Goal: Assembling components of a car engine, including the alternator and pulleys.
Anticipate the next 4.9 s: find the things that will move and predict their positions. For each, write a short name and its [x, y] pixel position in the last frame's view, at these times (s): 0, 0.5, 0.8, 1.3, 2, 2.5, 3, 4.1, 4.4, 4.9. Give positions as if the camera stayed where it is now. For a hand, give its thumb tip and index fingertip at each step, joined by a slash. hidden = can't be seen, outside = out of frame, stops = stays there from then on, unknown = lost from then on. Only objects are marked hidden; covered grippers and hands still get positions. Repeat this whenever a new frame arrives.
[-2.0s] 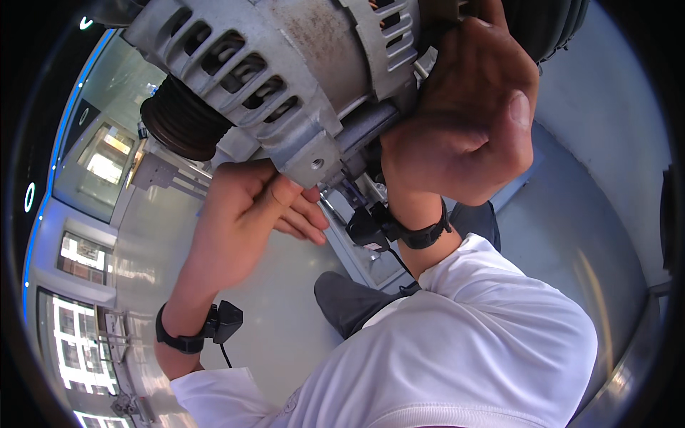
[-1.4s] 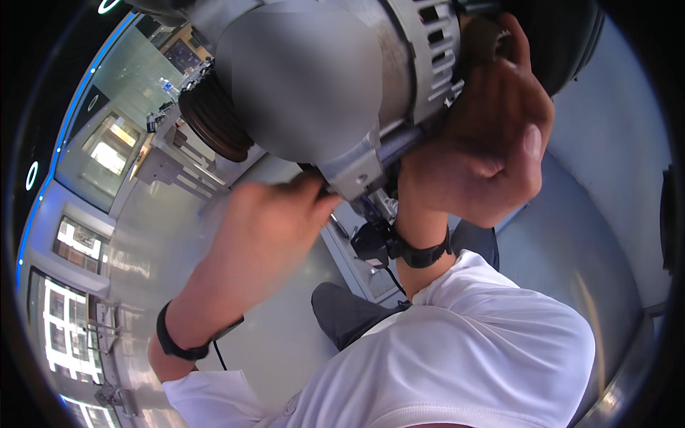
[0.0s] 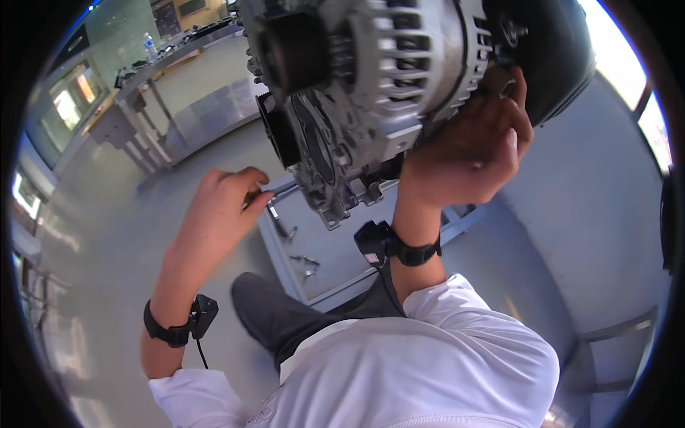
silver slotted alternator bracket: hidden outside outside outside outside outside outside [300, 16] [310, 7] outside
left hand: [265, 201]/[261, 192] [300, 271]/[304, 248] [296, 281]/[302, 258] [298, 282]/[305, 259] [297, 280]/[304, 259] [297, 281]/[304, 259] [296, 279]/[301, 260] outside outside [145, 165]/[160, 179]
right hand: [511, 141]/[512, 96] [417, 176]/[488, 156] [435, 149]/[517, 141] outside outside outside outside outside outside [462, 3]/outside

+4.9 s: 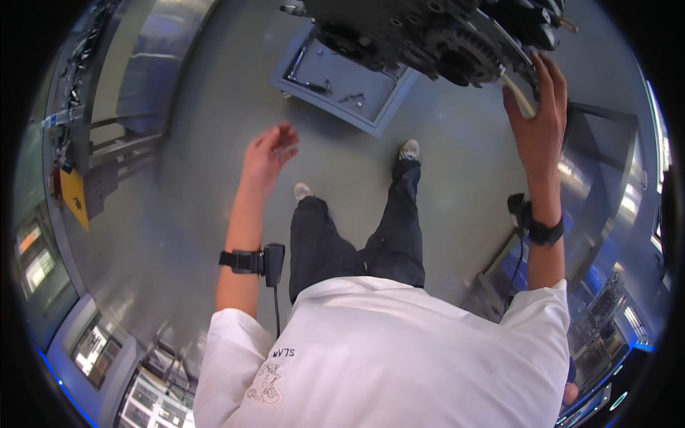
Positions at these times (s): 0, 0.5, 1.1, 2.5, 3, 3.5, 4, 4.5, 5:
left hand: [275, 131]/[287, 128] [226, 242]/[230, 243] [139, 164]/[142, 161] [85, 104]/[86, 101] [89, 103]/[89, 103] [88, 100]/[87, 99] [88, 109]/[89, 114] [91, 151]/[94, 155] [93, 199]/[94, 203]
right hand: [517, 87]/[531, 59] [362, 194]/[366, 193] [207, 49]/[217, 48] [79, 90]/[74, 95] [80, 82]/[79, 81] [96, 42]/[97, 41] [91, 65]/[92, 64] [86, 84]/[87, 83] [96, 95]/[99, 94]

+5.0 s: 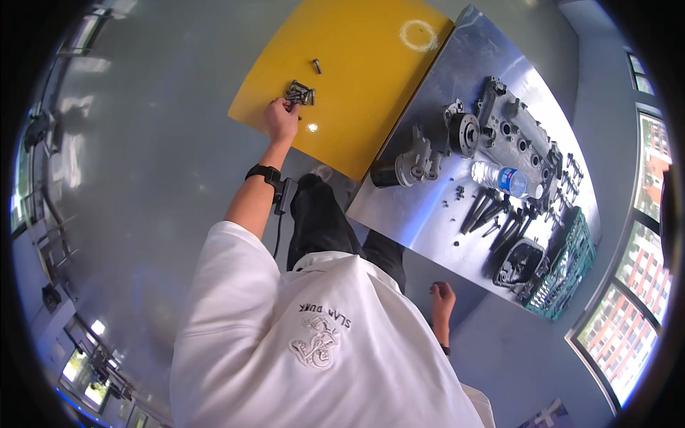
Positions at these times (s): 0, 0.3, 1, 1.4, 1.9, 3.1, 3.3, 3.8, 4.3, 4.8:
short steel hex bolt: hidden [295, 112] [316, 153] [344, 106] hidden hidden hidden hidden hidden hidden
dark steel hex bolt: hidden hidden hidden hidden [301, 101] [261, 368] [279, 389] outside outside outside
left hand: [299, 106]/[289, 105] [297, 114]/[297, 111] [296, 137]/[292, 128] [295, 111]/[291, 101] [296, 107]/[292, 102] [258, 364]/[263, 362] [278, 386]/[282, 382] outside outside outside
right hand: [435, 285]/[434, 284] [395, 278]/[393, 277] [319, 154]/[325, 146] [343, 109]/[351, 101] [306, 103]/[313, 99] [259, 372]/[263, 370] [273, 394]/[278, 392] outside outside/[347, 427] outside

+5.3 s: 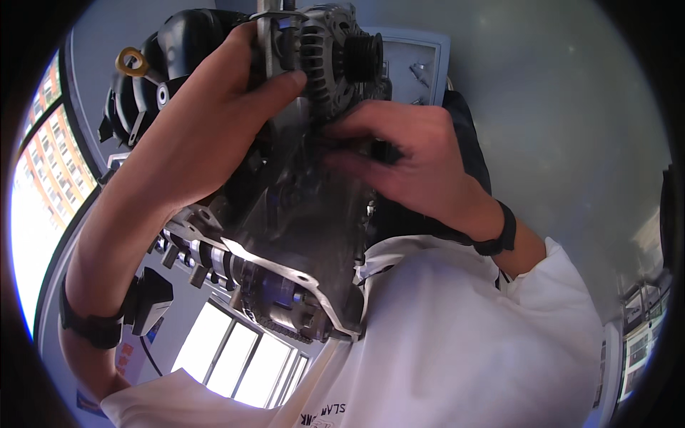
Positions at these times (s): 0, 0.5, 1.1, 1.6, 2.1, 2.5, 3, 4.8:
silver slotted alternator bracket: [278, 53] [275, 41] [276, 58] [294, 63] [265, 61] [244, 28] [247, 38] hidden
dark steel hex bolt: [334, 142] [312, 148] hidden hidden [377, 173] [454, 145] [486, 134] hidden
left hand: [284, 90]/[282, 52] [268, 91]/[263, 71] [291, 66]/[283, 46] [308, 70]/[294, 50] [267, 75]/[246, 57] [245, 45]/[216, 23] [245, 82]/[235, 34] unknown
right hand: [337, 157]/[331, 134] [317, 158]/[321, 142] [319, 152]/[333, 146] [330, 157]/[344, 148] [383, 187]/[398, 162] [392, 166]/[396, 158] [477, 137]/[480, 137] [392, 56]/[390, 52]

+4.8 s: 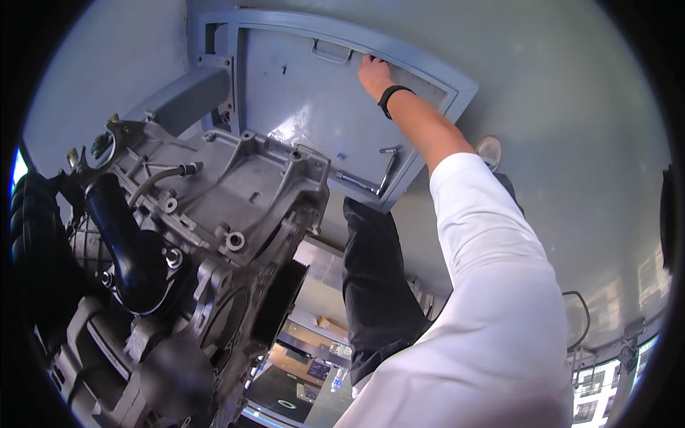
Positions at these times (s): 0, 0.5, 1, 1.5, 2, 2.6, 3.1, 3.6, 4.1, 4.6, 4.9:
dark steel mounting bolt: hidden hidden hidden [357, 285] outside outside outside outside hidden hidden hidden
right hand: [369, 73]/[368, 65] [401, 77]/[399, 71] [410, 136]/[410, 134] [347, 292]/[353, 283] outside outside outside outside outside [144, 407]/[139, 407] [135, 414]/[130, 402]

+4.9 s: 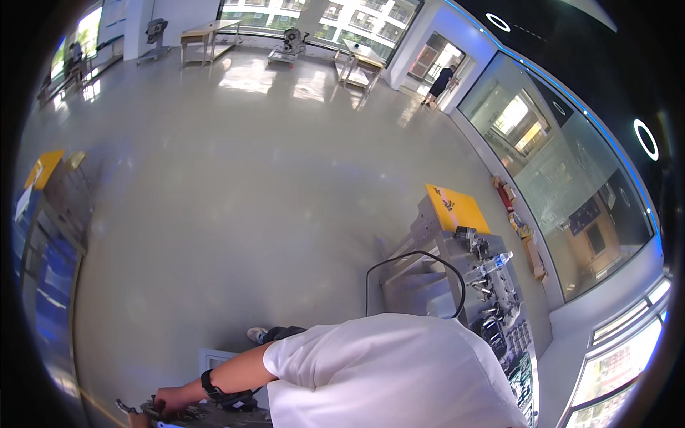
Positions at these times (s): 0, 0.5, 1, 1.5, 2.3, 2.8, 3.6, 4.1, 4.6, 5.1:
silver slotted alternator bracket: [127, 410] [127, 407] [127, 412] [129, 412] [137, 408] [137, 412] [142, 415] stops
left hand: [143, 412]/[140, 412] [146, 413]/[142, 413] [143, 406]/[138, 406] [147, 408]/[142, 408] [157, 416]/[158, 420] [150, 420]/[151, 426] [154, 424]/outside stops
right hand: [166, 417]/[165, 416] [168, 418]/[166, 416] [163, 422]/[164, 420] [172, 423]/[168, 419] [171, 413]/[177, 415] [174, 421]/[177, 417] [179, 422]/[176, 419] [175, 424]/[184, 421] [175, 423]/[182, 421] [180, 425]/[190, 421]

